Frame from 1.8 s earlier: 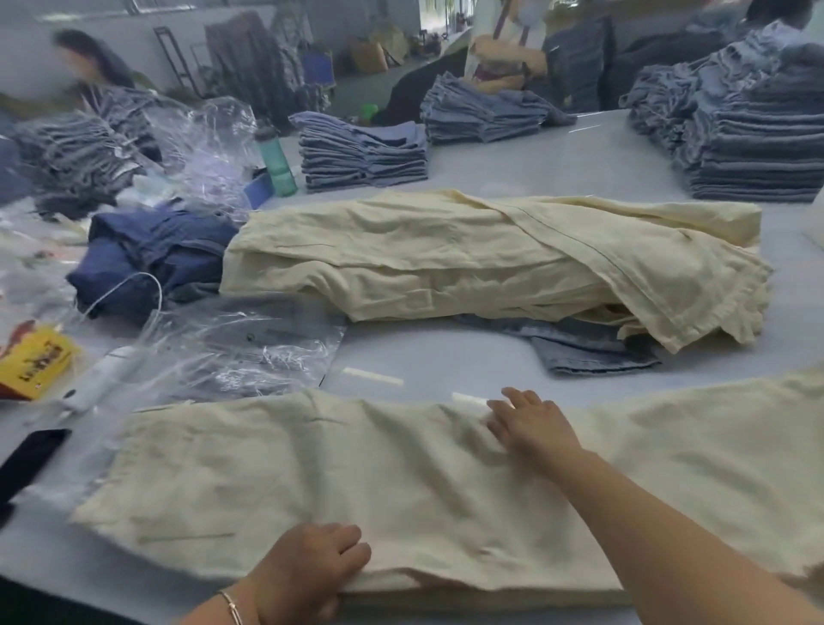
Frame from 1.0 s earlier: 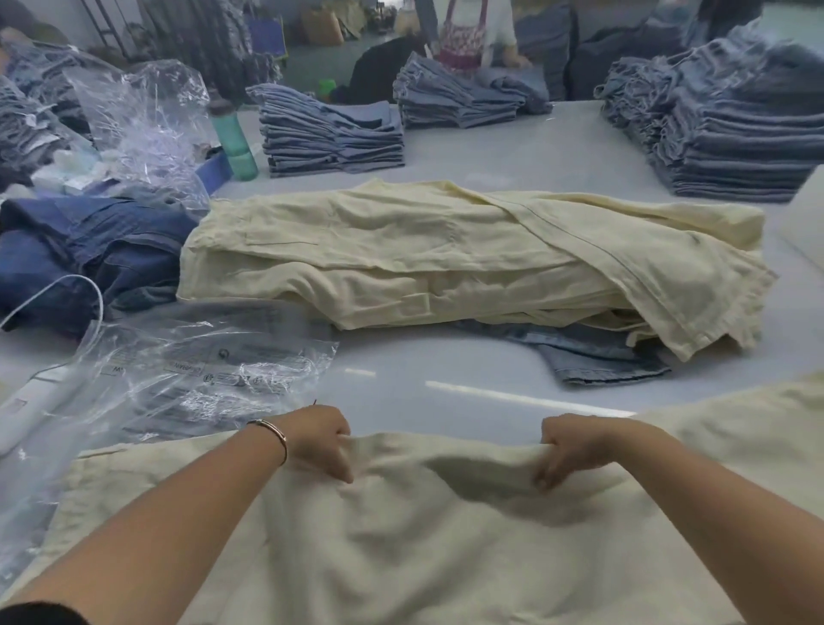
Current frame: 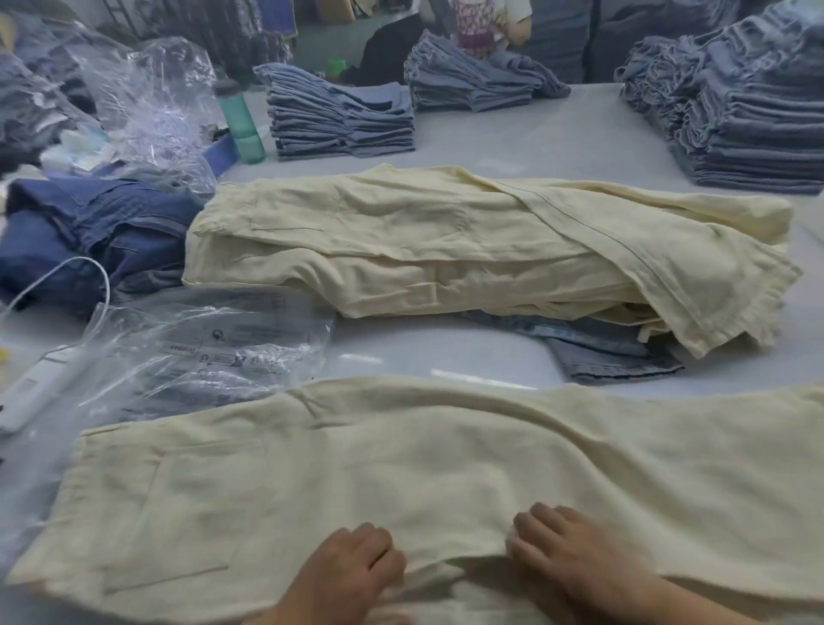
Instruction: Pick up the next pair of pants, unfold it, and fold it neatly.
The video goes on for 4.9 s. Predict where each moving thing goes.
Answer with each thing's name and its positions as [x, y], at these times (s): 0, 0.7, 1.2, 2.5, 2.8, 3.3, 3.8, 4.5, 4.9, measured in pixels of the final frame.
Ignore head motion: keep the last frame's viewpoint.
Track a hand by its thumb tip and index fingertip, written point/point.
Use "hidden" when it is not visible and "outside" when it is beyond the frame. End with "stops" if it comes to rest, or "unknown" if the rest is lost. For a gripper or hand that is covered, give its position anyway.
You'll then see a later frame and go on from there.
cream pants: [489, 496] [527, 522] [482, 526] [412, 528] [397, 521] [270, 448] [342, 460] [377, 461] [377, 461]
left hand: [411, 590]/[391, 575] outside [89, 570]/[79, 579] [100, 538]/[86, 550] [83, 512]/[61, 514] outside [6, 446]/outside [239, 445]/[252, 436] [583, 514]/[586, 508]
right hand: [524, 549]/[521, 548] outside outside/[468, 603] outside/[206, 594] [192, 612]/[175, 561] [91, 535]/[35, 419] [154, 558]/[169, 489] [217, 517]/[221, 473] [660, 526]/[653, 492]

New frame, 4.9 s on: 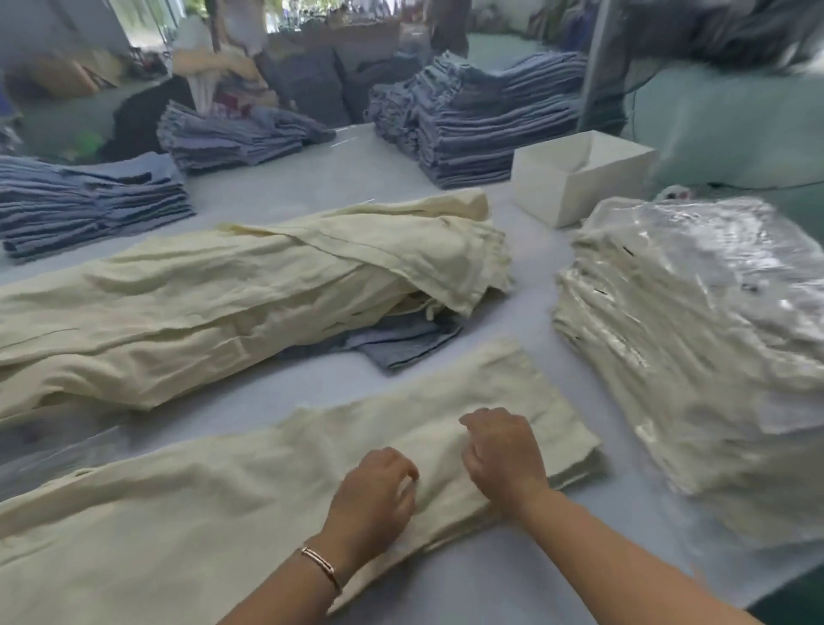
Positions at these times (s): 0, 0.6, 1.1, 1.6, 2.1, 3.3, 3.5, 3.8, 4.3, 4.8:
cream pants: [219, 528] [311, 459] [327, 481] [277, 527] [186, 572] [181, 569] [176, 569] [325, 499] [346, 490] [367, 487]
left hand: [414, 475]/[418, 469] [528, 413]/[518, 409] [545, 363]/[535, 395] [346, 372]/[360, 364] [184, 492]/[185, 505] [225, 488]/[219, 494] [351, 375]/[361, 387] [520, 325]/[522, 326] [395, 407]/[374, 397] [380, 437]/[362, 424]
right hand: [470, 452]/[462, 429] [575, 424]/[579, 423] [572, 360]/[587, 370] [409, 482]/[362, 431] [276, 572]/[226, 533] [278, 541]/[289, 452] [306, 448]/[325, 370] [561, 349]/[557, 339] [498, 358]/[482, 332] [510, 384]/[518, 373]

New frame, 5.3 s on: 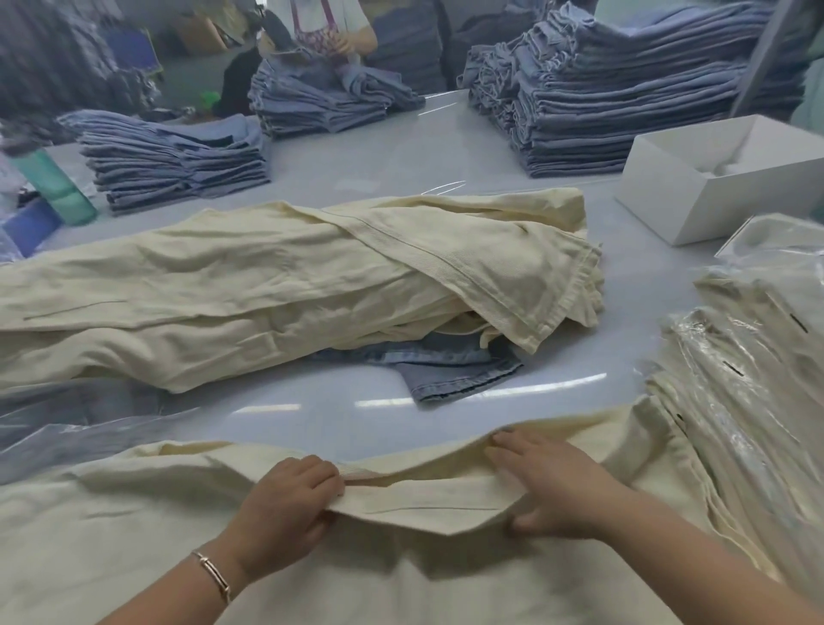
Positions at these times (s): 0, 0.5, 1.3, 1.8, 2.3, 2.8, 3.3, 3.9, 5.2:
cream pants: [348, 548] [353, 530] [296, 522] [300, 515] [300, 515] [300, 515] [364, 488] [344, 499] [166, 566]
left hand: [324, 518]/[333, 503] [302, 444]/[283, 442] [175, 450]/[174, 434] [232, 435]/[227, 419] [370, 503]/[359, 459] outside/[559, 589] [774, 546]/[746, 561] [654, 532]/[658, 521] [203, 560]/[223, 486]
right hand: [500, 518]/[478, 439] [516, 442]/[549, 430] [451, 448]/[459, 440] [449, 457]/[449, 403] [556, 506]/[557, 457] outside/[653, 606] outside/[715, 602] [684, 607]/[700, 552] outside/[252, 585]

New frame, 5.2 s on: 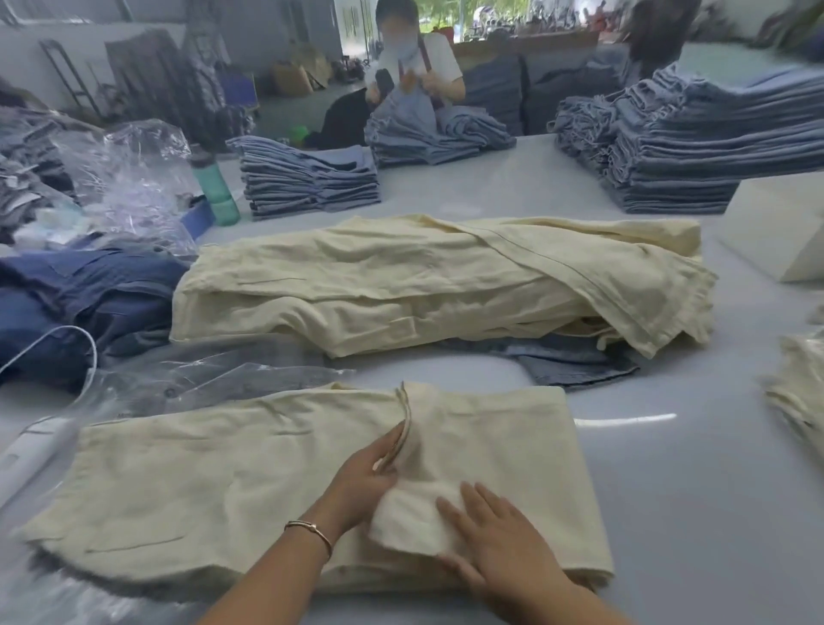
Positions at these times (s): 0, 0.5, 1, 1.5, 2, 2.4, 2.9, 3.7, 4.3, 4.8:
cream pants: [335, 490] [332, 490] [331, 491] [440, 487] [505, 493] [487, 480] [473, 492] [611, 482] [626, 480] [614, 471]
left hand: [395, 473]/[411, 419] [378, 446]/[401, 418] [405, 521]/[390, 453] [501, 603]/[538, 539] [434, 523]/[432, 499] [263, 541]/[214, 551] [280, 449]/[275, 442] [562, 485]/[544, 446] [517, 493]/[506, 455] [504, 518]/[471, 505]
right hand: [437, 549]/[432, 500] [501, 510]/[510, 486] [532, 475]/[545, 479] [678, 421]/[680, 428] [553, 531]/[537, 471] [396, 587]/[382, 520] [333, 517]/[366, 444] [735, 508]/[779, 469] [615, 480]/[611, 447] [547, 437]/[529, 385]

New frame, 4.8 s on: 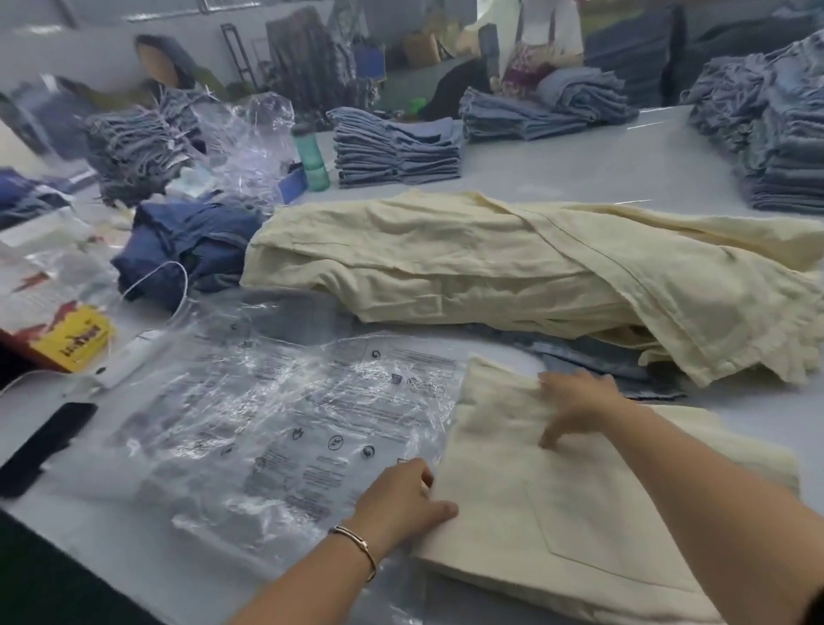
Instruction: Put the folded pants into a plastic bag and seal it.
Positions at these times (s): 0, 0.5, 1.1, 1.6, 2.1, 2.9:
cream pants: [599, 496] [599, 509] [604, 542] [599, 475] [530, 501] [523, 575]
clear plastic bag: [341, 445] [341, 445] [341, 445] [383, 441] [400, 442] [436, 427]
left hand: [457, 504]/[432, 484] [456, 508]/[432, 487] [341, 555]/[340, 524] [292, 553]/[312, 527] [348, 504]/[354, 504] [380, 391]/[389, 384]
right hand: [537, 442]/[539, 386] [546, 437]/[558, 402] [560, 591]/[519, 496] [547, 465]/[553, 404] [481, 476]/[457, 370] [422, 511]/[406, 433]

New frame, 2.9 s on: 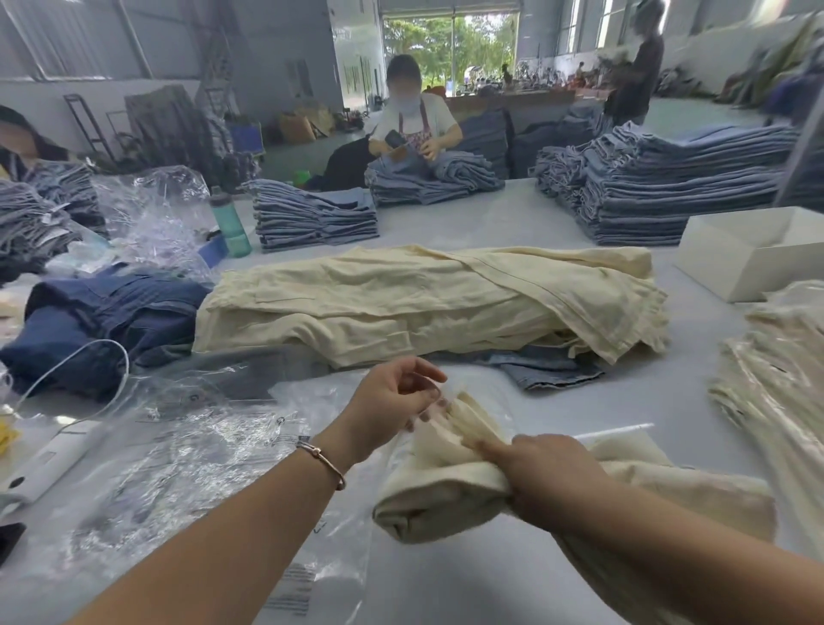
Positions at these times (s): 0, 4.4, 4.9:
cream pants: [573, 496] hidden [495, 459]
clear plastic bag: [431, 445] [491, 445] [482, 424]
left hand: [432, 392]/[440, 383] [403, 535]/[405, 489] [431, 536]/[466, 481]

